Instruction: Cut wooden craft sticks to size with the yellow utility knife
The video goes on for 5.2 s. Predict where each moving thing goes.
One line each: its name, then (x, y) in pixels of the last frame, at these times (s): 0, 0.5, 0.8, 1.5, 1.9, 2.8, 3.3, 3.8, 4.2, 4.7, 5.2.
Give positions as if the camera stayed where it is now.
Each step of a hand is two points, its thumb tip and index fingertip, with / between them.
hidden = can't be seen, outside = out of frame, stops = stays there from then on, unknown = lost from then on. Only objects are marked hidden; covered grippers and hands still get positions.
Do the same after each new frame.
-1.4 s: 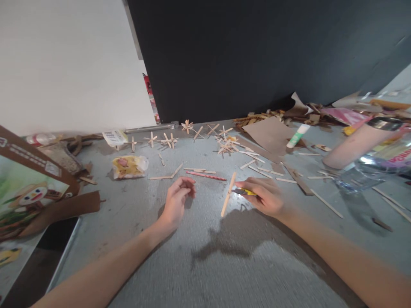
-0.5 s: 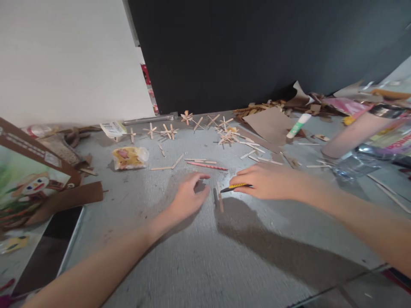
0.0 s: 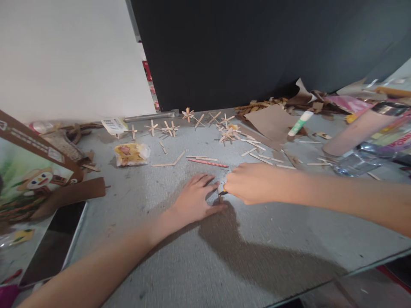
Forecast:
yellow and black utility knife: (225, 192) (225, 192) (222, 194) (223, 193) (239, 177) (239, 182) (240, 181) (235, 184) stops
wooden craft stick: (220, 194) (220, 195) (220, 196) (219, 196) (218, 197) (203, 186) (211, 175) (216, 175) stops
left hand: (227, 209)/(222, 188) (227, 209)/(225, 190) (226, 209)/(226, 190) (225, 209)/(225, 189) (222, 193)/(215, 183) (199, 190)/(196, 197) (212, 181)/(211, 189) (219, 179)/(215, 187) (219, 181)/(211, 187) stops
right hand: (242, 188)/(240, 194) (236, 189)/(238, 195) (236, 192)/(236, 196) (235, 189)/(237, 194) (235, 178)/(228, 176) (234, 184)/(229, 183) (236, 183)/(227, 178) (233, 186)/(222, 179) (234, 186)/(222, 180) (233, 185)/(222, 180) (232, 183)/(222, 180)

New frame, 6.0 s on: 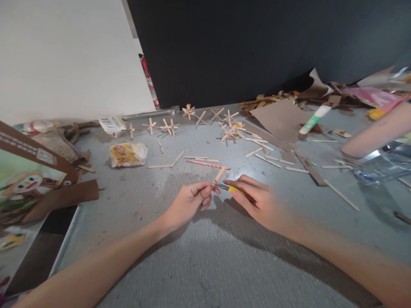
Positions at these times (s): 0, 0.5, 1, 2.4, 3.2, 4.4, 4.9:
yellow and black utility knife: (234, 190) (233, 191) (233, 190) (229, 185) (244, 201) (235, 203) (226, 202)
wooden craft stick: (216, 180) (216, 181) (213, 179) (219, 195) (220, 201) stops
left hand: (215, 184)/(218, 196) (214, 188)/(219, 201) (212, 186)/(216, 199) (220, 208)/(225, 201) (220, 211)/(225, 199) (222, 212)/(226, 200) (221, 210)/(225, 196)
right hand: (232, 192)/(222, 186) (231, 193)/(221, 187) (232, 192)/(222, 186) (220, 191)/(227, 191) (240, 204)/(230, 204) (244, 205)/(237, 209) (247, 205)/(242, 212)

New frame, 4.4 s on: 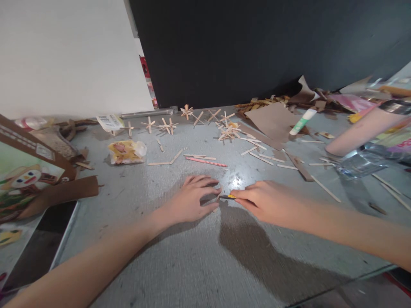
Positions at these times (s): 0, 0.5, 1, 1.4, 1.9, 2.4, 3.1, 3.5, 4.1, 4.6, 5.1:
yellow and black utility knife: (232, 197) (224, 196) (239, 181) (243, 179) (245, 200) (243, 200) (243, 198) (236, 199) (228, 197) (226, 195) (228, 180)
wooden craft stick: (219, 196) (219, 195) (219, 194) (218, 200) (219, 199) (220, 200) (219, 200) (220, 200) (218, 199) (215, 193) (209, 175)
left hand: (220, 205)/(224, 194) (220, 204)/(223, 191) (196, 179)/(203, 169) (217, 199)/(221, 185) (224, 215)/(226, 191) (223, 215)/(226, 192) (224, 215)/(226, 192) (223, 214)/(225, 193) (222, 215)/(224, 193) (222, 210)/(220, 182) (210, 185)/(211, 170)
right hand: (240, 199)/(234, 203) (243, 198)/(239, 204) (237, 183)/(228, 186) (241, 182)/(230, 178) (239, 203)/(232, 202) (239, 202)/(235, 204) (240, 201)/(247, 208) (239, 201)/(246, 203) (237, 196)/(237, 199) (234, 196)/(237, 199) (227, 183)/(236, 179)

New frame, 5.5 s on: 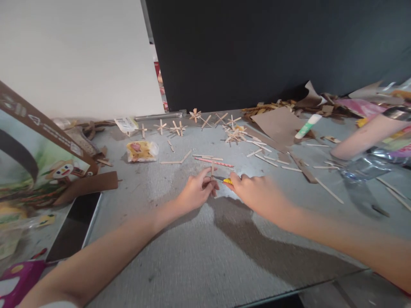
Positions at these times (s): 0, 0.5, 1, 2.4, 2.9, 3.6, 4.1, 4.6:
yellow and black utility knife: (228, 181) (233, 177) (231, 183) (231, 190) (230, 193) (232, 196) (234, 196) (234, 191)
left hand: (217, 183)/(218, 173) (217, 174)/(212, 173) (219, 175)/(210, 177) (215, 170)/(213, 178) (215, 167)/(209, 183) (215, 167)/(208, 182) (214, 167)/(211, 183) (216, 173)/(212, 181)
right hand: (230, 183)/(238, 184) (226, 175)/(229, 184) (224, 183)/(227, 192) (220, 180)/(224, 191) (220, 180)/(225, 192) (220, 178)/(223, 189) (221, 178)/(223, 189) (224, 179)/(229, 192)

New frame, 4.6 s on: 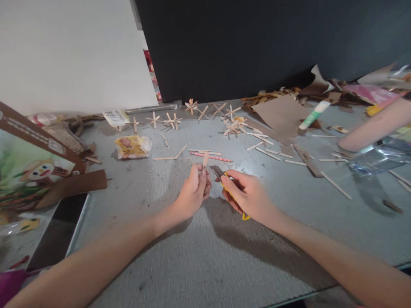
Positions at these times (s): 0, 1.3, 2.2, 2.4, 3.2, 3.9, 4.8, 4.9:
yellow and black utility knife: (231, 190) (229, 194) (225, 202) (226, 202) (230, 200) (229, 199) (231, 180) (228, 193)
left hand: (211, 170)/(207, 178) (210, 178)/(205, 181) (210, 167)/(205, 185) stops
right hand: (220, 177)/(225, 190) (216, 181)/(222, 193) (213, 183)/(219, 194) (213, 182)/(218, 193) (216, 179)/(220, 191) (215, 178)/(219, 190) (220, 174)/(225, 184) (215, 180)/(225, 192)

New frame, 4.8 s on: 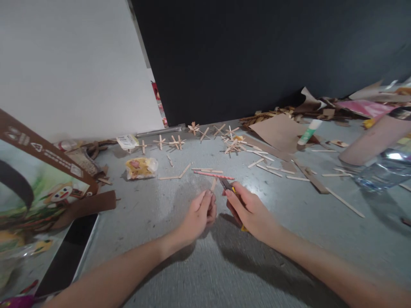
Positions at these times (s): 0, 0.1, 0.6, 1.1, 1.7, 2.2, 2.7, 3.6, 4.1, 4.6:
yellow and black utility knife: (234, 198) (233, 212) (232, 218) (236, 224) (236, 217) (234, 216) (240, 221) (236, 216) stops
right hand: (223, 192)/(229, 202) (219, 198)/(230, 211) (215, 206)/(225, 218) (217, 206)/(224, 218) (221, 203)/(225, 216) (221, 205)/(225, 216) (219, 200)/(221, 210) (219, 203)/(230, 216) (220, 204)/(225, 215) (219, 204)/(224, 215)

